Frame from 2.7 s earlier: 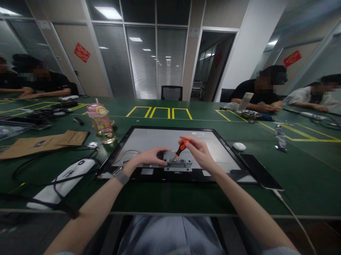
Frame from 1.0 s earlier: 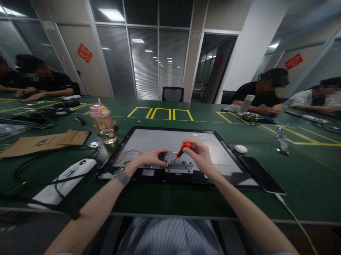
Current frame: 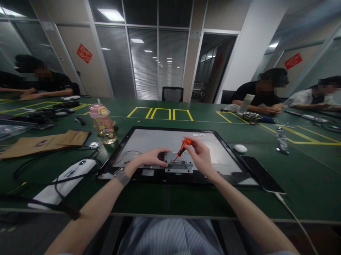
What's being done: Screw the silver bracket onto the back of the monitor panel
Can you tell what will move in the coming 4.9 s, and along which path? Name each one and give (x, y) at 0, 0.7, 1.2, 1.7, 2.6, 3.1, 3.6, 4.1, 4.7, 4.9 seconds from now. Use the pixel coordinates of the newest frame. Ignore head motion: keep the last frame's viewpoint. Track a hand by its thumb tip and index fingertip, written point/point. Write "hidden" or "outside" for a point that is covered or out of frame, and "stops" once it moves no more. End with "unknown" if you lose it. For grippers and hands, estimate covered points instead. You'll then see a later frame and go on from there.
right hand: (186, 146)/(184, 138) (186, 146)/(181, 138) (187, 146)/(183, 135) (186, 146)/(183, 138) (184, 148)/(184, 144) (185, 148)/(183, 145) (184, 149)/(182, 142) (184, 148)/(182, 138) (186, 147)/(183, 135) (186, 147)/(183, 135)

